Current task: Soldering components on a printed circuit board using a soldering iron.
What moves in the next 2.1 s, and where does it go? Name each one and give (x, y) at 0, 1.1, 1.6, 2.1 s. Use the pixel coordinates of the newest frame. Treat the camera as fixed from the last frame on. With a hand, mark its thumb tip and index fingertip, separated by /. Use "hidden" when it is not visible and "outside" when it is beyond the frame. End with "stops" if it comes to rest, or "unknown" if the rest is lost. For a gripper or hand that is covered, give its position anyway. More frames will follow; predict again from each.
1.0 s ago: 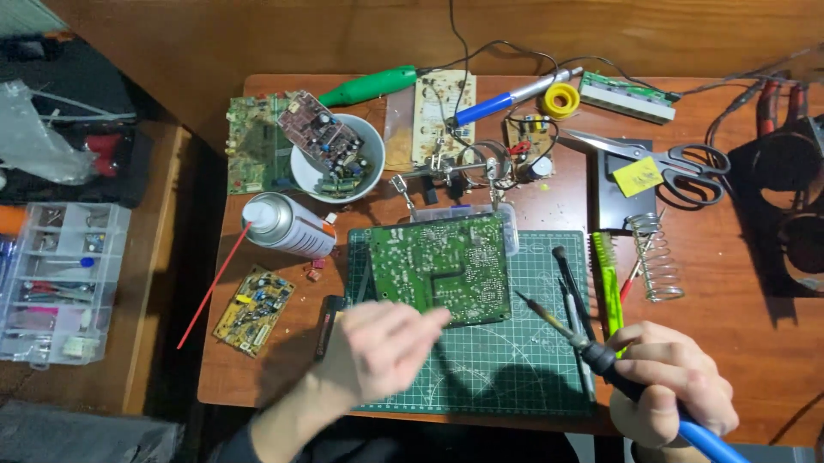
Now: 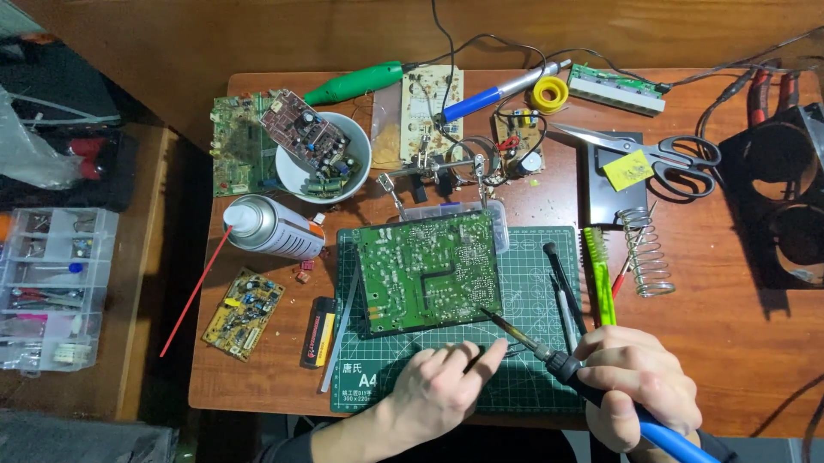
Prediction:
soldering iron with blue and black handle: (573, 373) (569, 370) (562, 370) (548, 365)
left hand: (498, 443)/(503, 344) (494, 452)/(504, 344) (409, 355)/(416, 339) (379, 330)/(398, 318)
right hand: (616, 392)/(584, 377) (611, 385)/(581, 373) (604, 385)/(578, 373) (580, 373)/(559, 366)

